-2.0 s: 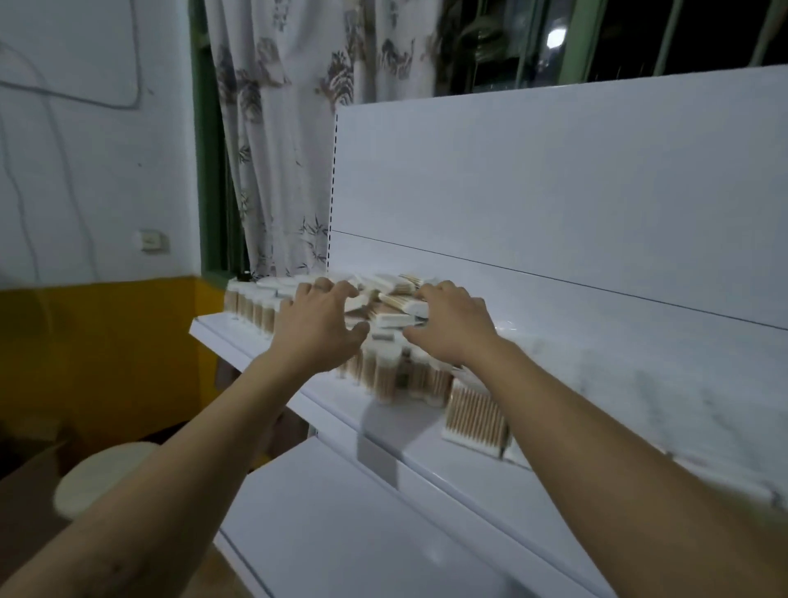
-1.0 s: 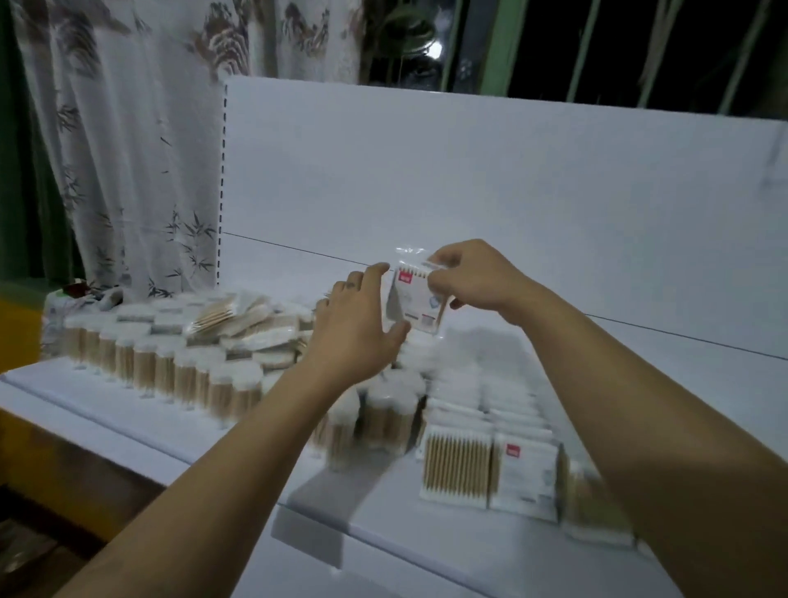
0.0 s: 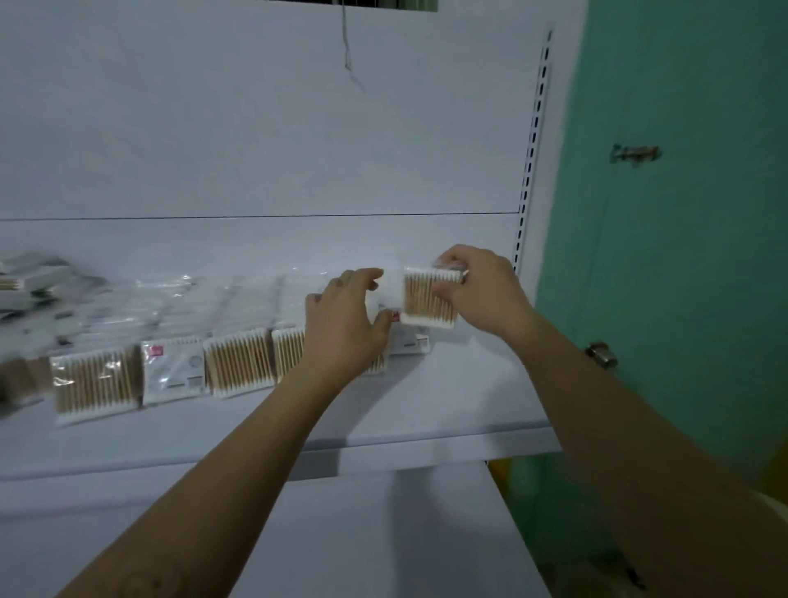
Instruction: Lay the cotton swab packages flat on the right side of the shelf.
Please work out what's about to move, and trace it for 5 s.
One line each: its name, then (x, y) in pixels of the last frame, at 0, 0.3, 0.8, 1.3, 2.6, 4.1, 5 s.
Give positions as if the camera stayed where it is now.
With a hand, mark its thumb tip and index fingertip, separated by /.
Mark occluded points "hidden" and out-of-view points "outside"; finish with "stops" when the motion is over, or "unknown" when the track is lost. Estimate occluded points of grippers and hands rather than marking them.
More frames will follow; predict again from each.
flat cotton swab packet: (430, 297) (420, 337) (409, 339) hidden hidden (411, 344) (411, 344)
flat cotton swab packet: hidden hidden hidden hidden outside (417, 285) hidden
left hand: (389, 310)/(379, 271) (396, 356)/(367, 318) (386, 374)/(366, 330) (301, 336)/(284, 290) outside (440, 292)/(407, 291) (266, 251)/(248, 228)
right hand: (436, 287)/(433, 268) (426, 322)/(426, 307) (409, 333)/(412, 307) (321, 311)/(332, 248) outside (424, 283)/(421, 271) (288, 252)/(283, 202)

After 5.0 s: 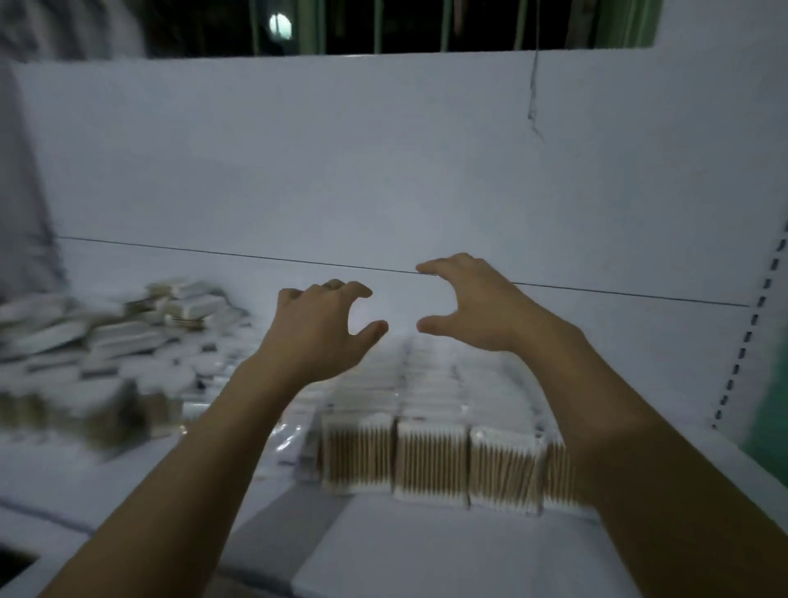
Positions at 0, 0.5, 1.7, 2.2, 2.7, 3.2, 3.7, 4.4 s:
flat cotton swab packet: hidden (21, 317) (188, 272) (471, 295) (579, 385) (566, 393) hidden hidden
left hand: (387, 319)/(371, 287) (36, 327)/(29, 296) (184, 234)/(196, 249) (464, 292)/(455, 262) (618, 422)/(571, 386) (643, 440)/(568, 390) (506, 358)/(483, 334) (92, 345)/(89, 315)
right hand: (413, 323)/(415, 262) (92, 343)/(105, 292) (183, 278)/(191, 242) (481, 292)/(482, 268) (591, 378)/(591, 360) (574, 382)/(573, 362) (520, 348)/(520, 297) (123, 353)/(124, 309)

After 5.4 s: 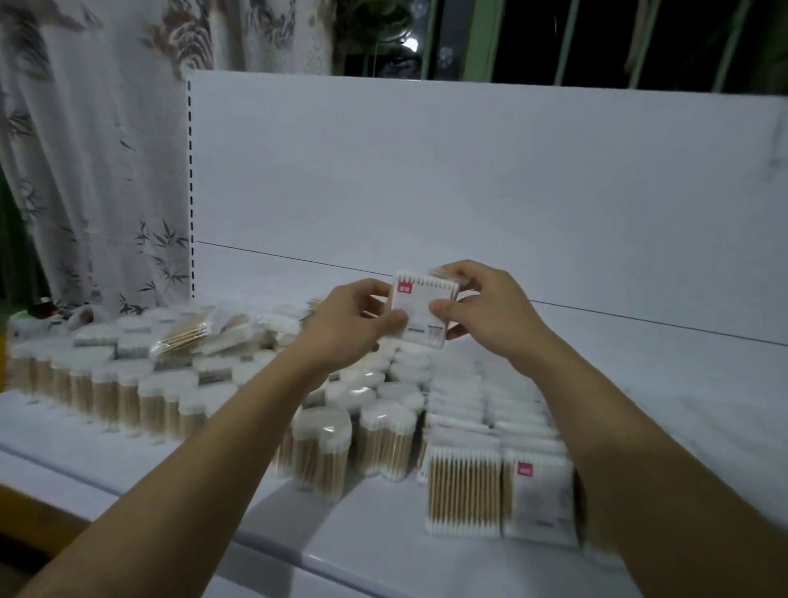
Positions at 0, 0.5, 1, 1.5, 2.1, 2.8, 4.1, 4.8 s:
flat cotton swab packet: (421, 309) (669, 343) outside outside hidden hidden hidden hidden
flat cotton swab packet: (182, 337) (182, 337) (182, 337) (182, 337) (182, 337) (182, 337) (323, 298) (719, 354)
left hand: (407, 310)/(405, 301) (646, 357)/(609, 308) outside outside outside (462, 384)/(434, 345) (293, 258)/(307, 278) (713, 352)/(688, 344)
right hand: (432, 304)/(429, 280) (681, 336)/(677, 305) outside outside outside (484, 390)/(470, 328) (308, 307)/(319, 226) (727, 343)/(734, 313)

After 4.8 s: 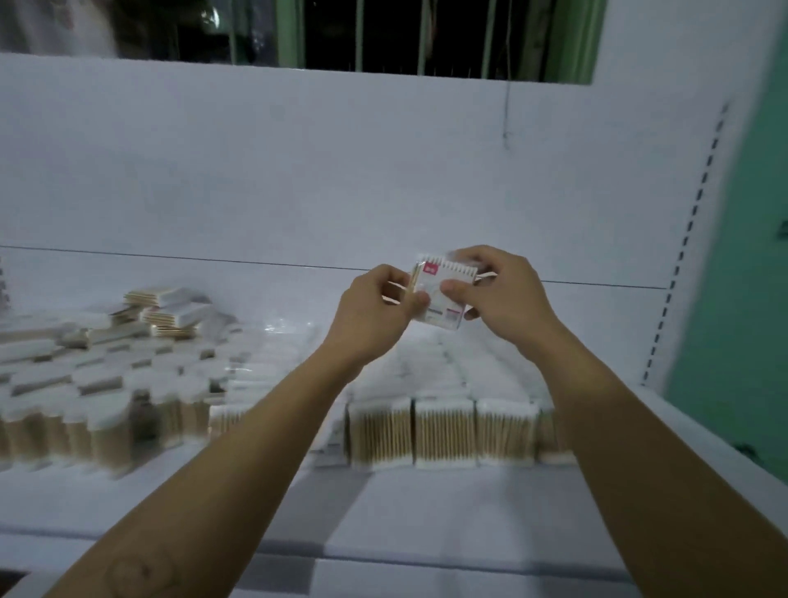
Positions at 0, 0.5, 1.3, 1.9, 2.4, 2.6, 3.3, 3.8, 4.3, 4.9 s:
flat cotton swab packet: (441, 292) (629, 366) (601, 388) (621, 404) hidden hidden hidden hidden hidden hidden
flat cotton swab packet: hidden hidden hidden hidden (68, 346) (68, 346) (50, 336) (29, 326) (139, 275) (444, 307)
left hand: (428, 290)/(417, 287) (628, 430)/(599, 384) (566, 446)/(574, 403) (605, 430)/(597, 377) (413, 346)/(395, 312) (298, 338)/(280, 310) (65, 343)/(45, 326) (24, 273)/(15, 290) (121, 269)/(118, 259) (430, 303)/(427, 277)
right hand: (444, 283)/(447, 259) (637, 361)/(616, 336) (584, 376)/(581, 359) (596, 367)/(601, 318) (420, 344)/(412, 281) (313, 346)/(303, 289) (75, 345)/(82, 316) (69, 329)/(77, 285) (142, 268)/(148, 244) (446, 307)/(445, 274)

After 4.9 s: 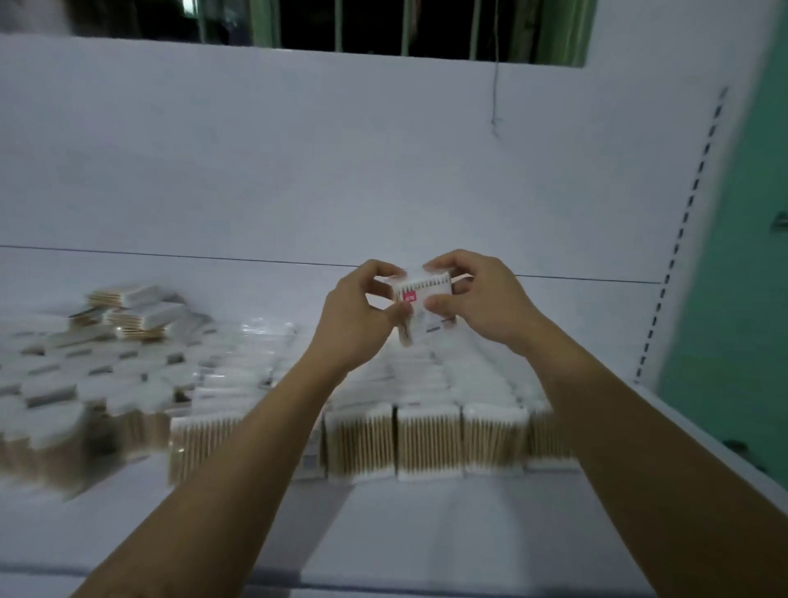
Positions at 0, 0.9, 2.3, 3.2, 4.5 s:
flat cotton swab packet: (424, 305) (588, 387) hidden hidden hidden
flat cotton swab packet: hidden hidden hidden (45, 332) (440, 282)
left hand: (409, 300)/(405, 273) (571, 441)/(566, 402) (279, 356)/(260, 328) (19, 333)/(3, 310) (436, 291)/(419, 268)
right hand: (426, 305)/(426, 269) (603, 372)/(592, 357) (303, 357)/(293, 306) (62, 334)/(59, 307) (447, 281)/(441, 256)

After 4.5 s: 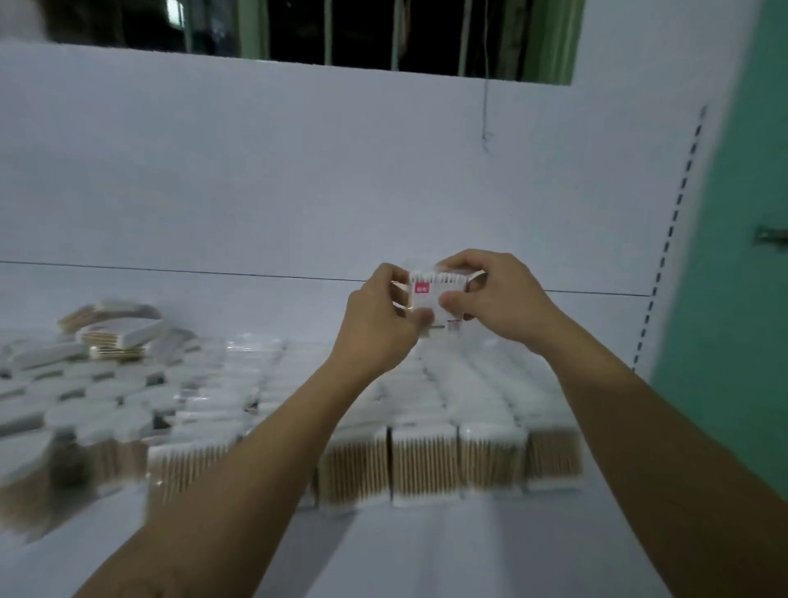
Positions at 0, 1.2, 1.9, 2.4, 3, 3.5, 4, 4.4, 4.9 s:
flat cotton swab packet: (437, 300) (612, 423) hidden hidden hidden hidden hidden (620, 425) hidden
flat cotton swab packet: (119, 330) (119, 330) (119, 330) (142, 333) (168, 336) (182, 335) (325, 307) (527, 318) (581, 418)
left hand: (434, 308)/(415, 285) (578, 457)/(555, 413) (502, 388)/(480, 352) (203, 358)/(181, 337) (55, 352)/(41, 335) (66, 349)/(47, 329) (294, 313)/(284, 288) (517, 366)/(485, 296) (580, 476)/(566, 415)
right hand: (444, 298)/(438, 273) (589, 413)/(583, 391) (519, 367)/(510, 316) (222, 379)/(218, 323) (108, 332)/(143, 314) (130, 349)/(140, 326) (310, 303)/(291, 271) (554, 312)/(547, 289) (627, 414)/(609, 389)

